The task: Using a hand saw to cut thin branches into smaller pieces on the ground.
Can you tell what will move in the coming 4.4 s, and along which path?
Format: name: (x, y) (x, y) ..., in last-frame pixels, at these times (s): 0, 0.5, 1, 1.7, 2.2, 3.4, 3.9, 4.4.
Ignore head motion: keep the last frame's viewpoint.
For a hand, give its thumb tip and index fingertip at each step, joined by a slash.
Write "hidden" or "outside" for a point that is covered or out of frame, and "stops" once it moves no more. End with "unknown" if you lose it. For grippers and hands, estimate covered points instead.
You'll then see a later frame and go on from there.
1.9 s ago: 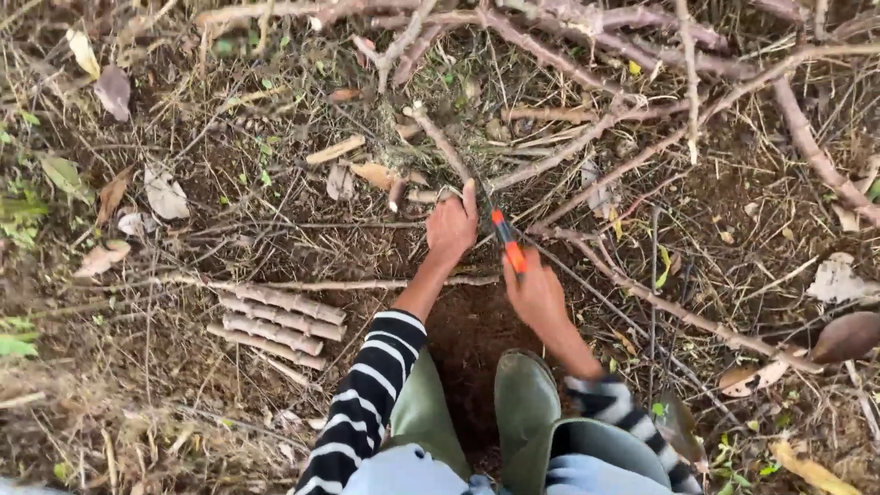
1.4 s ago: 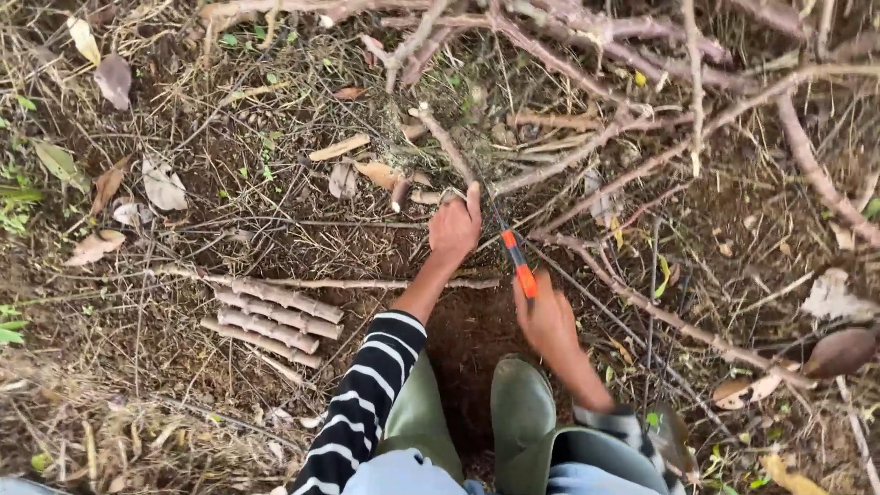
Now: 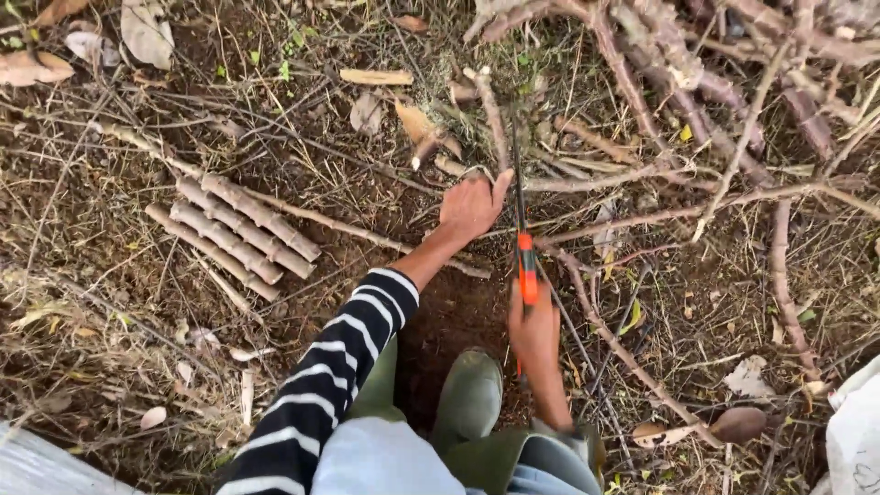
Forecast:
hand saw with orange and black handle: (524, 241) (526, 258) (524, 276) (521, 242) (520, 236) (523, 287) (525, 303) (526, 304)
right hand: (508, 288)/(518, 292) (511, 303)/(519, 310) (507, 323)/(517, 328) (509, 285)/(516, 290) (505, 278)/(516, 283) (513, 337)/(516, 340) (514, 349)/(520, 355) (509, 349)/(517, 352)

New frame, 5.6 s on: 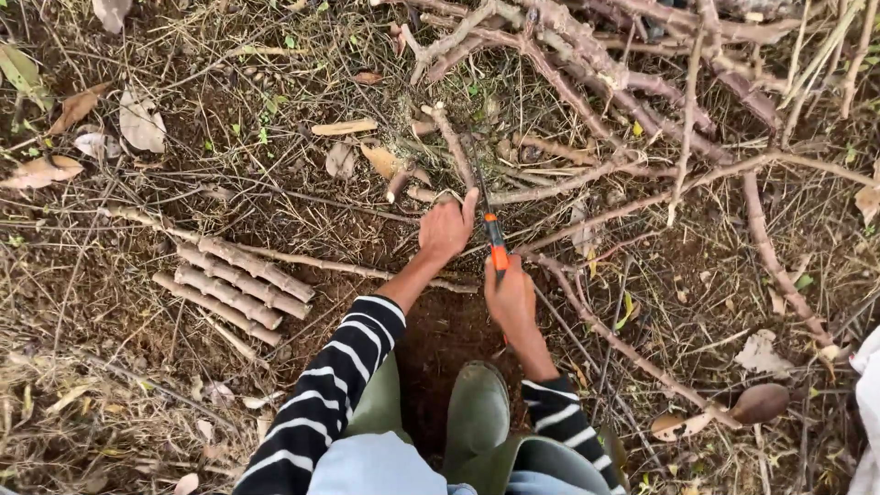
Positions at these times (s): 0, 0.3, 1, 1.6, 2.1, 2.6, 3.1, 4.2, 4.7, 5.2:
hand saw with orange and black handle: (492, 224) (510, 290) (495, 237) (512, 315) (512, 315) (517, 312) (509, 287) (489, 222) (492, 222) (492, 230)
right hand: (491, 264)/(497, 266) (510, 337)/(513, 341) (491, 282)/(502, 283) (509, 363)/(520, 370) (511, 363)/(516, 365) (517, 358)/(527, 361) (508, 334)/(516, 341) (484, 260)/(500, 253) (491, 257)/(495, 266) (487, 269)/(494, 282)

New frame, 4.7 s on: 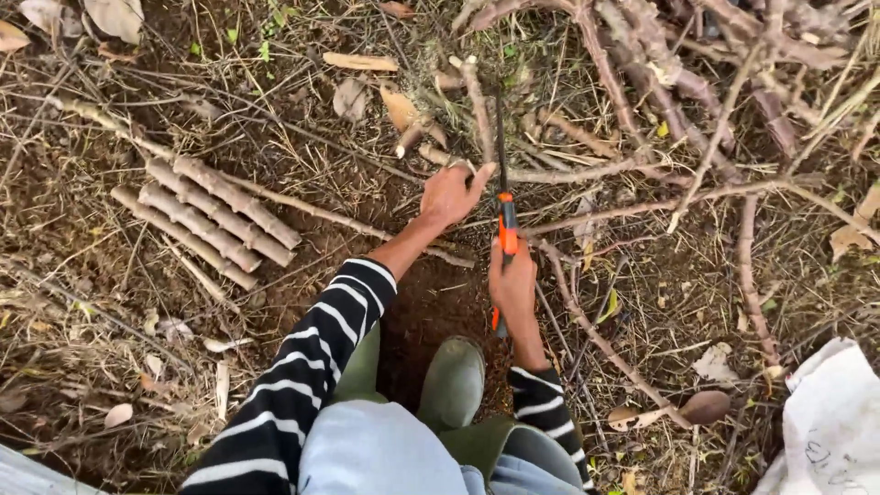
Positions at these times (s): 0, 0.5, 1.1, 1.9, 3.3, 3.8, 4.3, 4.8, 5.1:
hand saw with orange and black handle: (505, 205) (504, 213) (507, 287) (500, 224) (494, 204) (495, 208) (492, 214) (494, 218) (495, 232)
right hand: (497, 241)/(499, 251) (492, 253)/(496, 267) (493, 334)/(498, 342) (486, 266)/(493, 273) (488, 246)/(487, 250) (481, 251)/(489, 256) (478, 258)/(490, 259) (482, 264)/(489, 269) (484, 279)/(480, 272)

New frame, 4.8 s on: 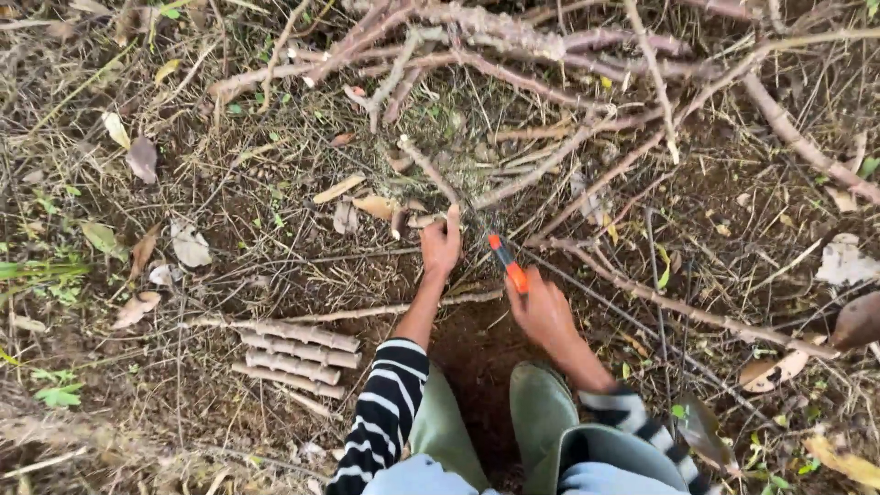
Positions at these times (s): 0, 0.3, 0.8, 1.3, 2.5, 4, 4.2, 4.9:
hand saw with orange and black handle: (495, 242) (501, 253) (491, 237) (489, 236) (529, 298) (549, 244) (558, 232) (546, 236)
long bent gray-brown branch: (549, 164) (548, 169) (544, 171) (545, 170) (550, 168) (541, 161) (559, 152) (490, 173)
short thick branch stub: (432, 220) (433, 222) (433, 223) (434, 223) (439, 222) (424, 268) stops
left hand: (455, 213)/(457, 247) (457, 211)/(459, 243) (458, 214)/(456, 247) (458, 215)/(457, 240) (461, 215)/(460, 247) (486, 211)/(476, 205) (489, 199)/(487, 187) (409, 233)/(414, 211)
right hand: (503, 287)/(515, 287) (510, 299)/(509, 294) (497, 279)/(510, 280) (499, 275)/(508, 277) (541, 348)/(554, 346) (545, 290)/(567, 284) (547, 282)/(573, 276) (540, 292)/(562, 288)

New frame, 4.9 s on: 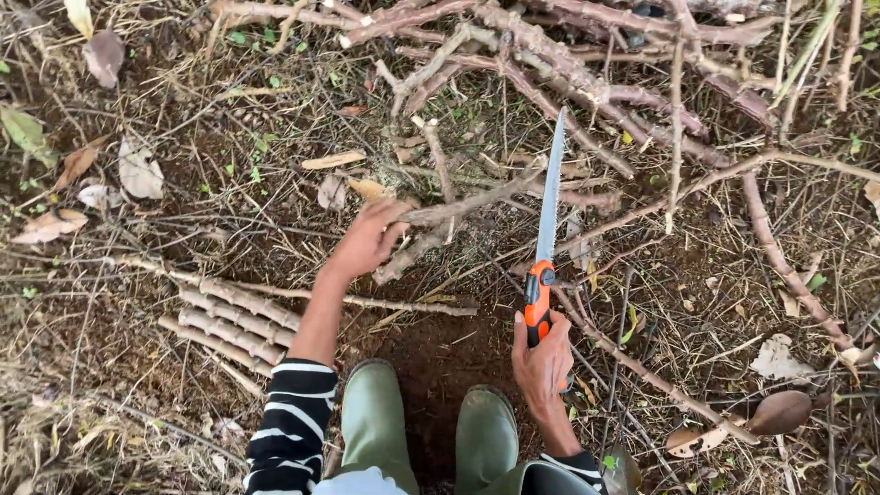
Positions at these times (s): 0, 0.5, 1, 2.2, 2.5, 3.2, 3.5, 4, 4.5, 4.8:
hand saw with orange and black handle: (542, 265) (497, 274) (509, 273) (483, 260) (481, 261) (474, 252) (476, 260) (477, 273) stops
long bent gray-brown branch: (506, 190) (479, 224) (459, 216) (441, 209) (439, 213) (450, 209) (453, 209) (453, 205) (455, 206) (460, 206)
left hand: (406, 227)/(418, 205) (423, 252)/(413, 210) (463, 227)/(455, 211) (445, 218)/(434, 210) (444, 220)/(431, 216) (443, 203)/(432, 214) (444, 205)/(433, 218) (444, 201)/(432, 225) stops
right hand: (522, 319)/(543, 320) (489, 329)/(510, 321) (502, 332)/(520, 326) (489, 313)/(496, 307) (491, 316)/(498, 309) (480, 302)/(489, 299) (481, 311)/(492, 309) (483, 325)/(500, 320) stops

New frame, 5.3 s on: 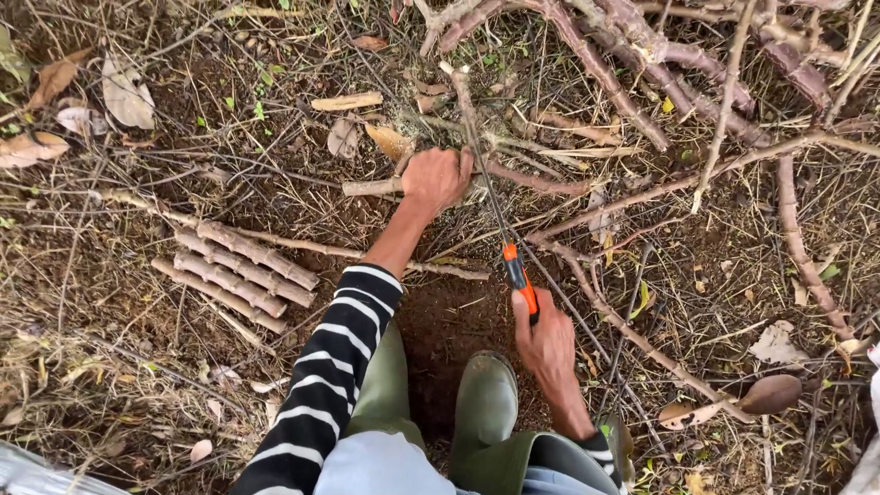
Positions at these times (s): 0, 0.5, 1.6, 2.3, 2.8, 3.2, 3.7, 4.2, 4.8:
hand saw with orange and black handle: (509, 252) (509, 264) (505, 235) (501, 223) (497, 239) (496, 226) (503, 254) (503, 236) (493, 218)
left hand: (467, 153)/(449, 181) (452, 164)/(451, 173) (466, 158)/(453, 182) (463, 156)/(458, 190) stops
right hand: (521, 299)/(522, 303) (516, 311)/(532, 315) (511, 279)/(520, 294) (509, 264)/(501, 283) (499, 281)/(499, 295) (496, 266)/(496, 282) (503, 296)/(504, 315) (496, 278)/(503, 303) (491, 255)/(493, 278)

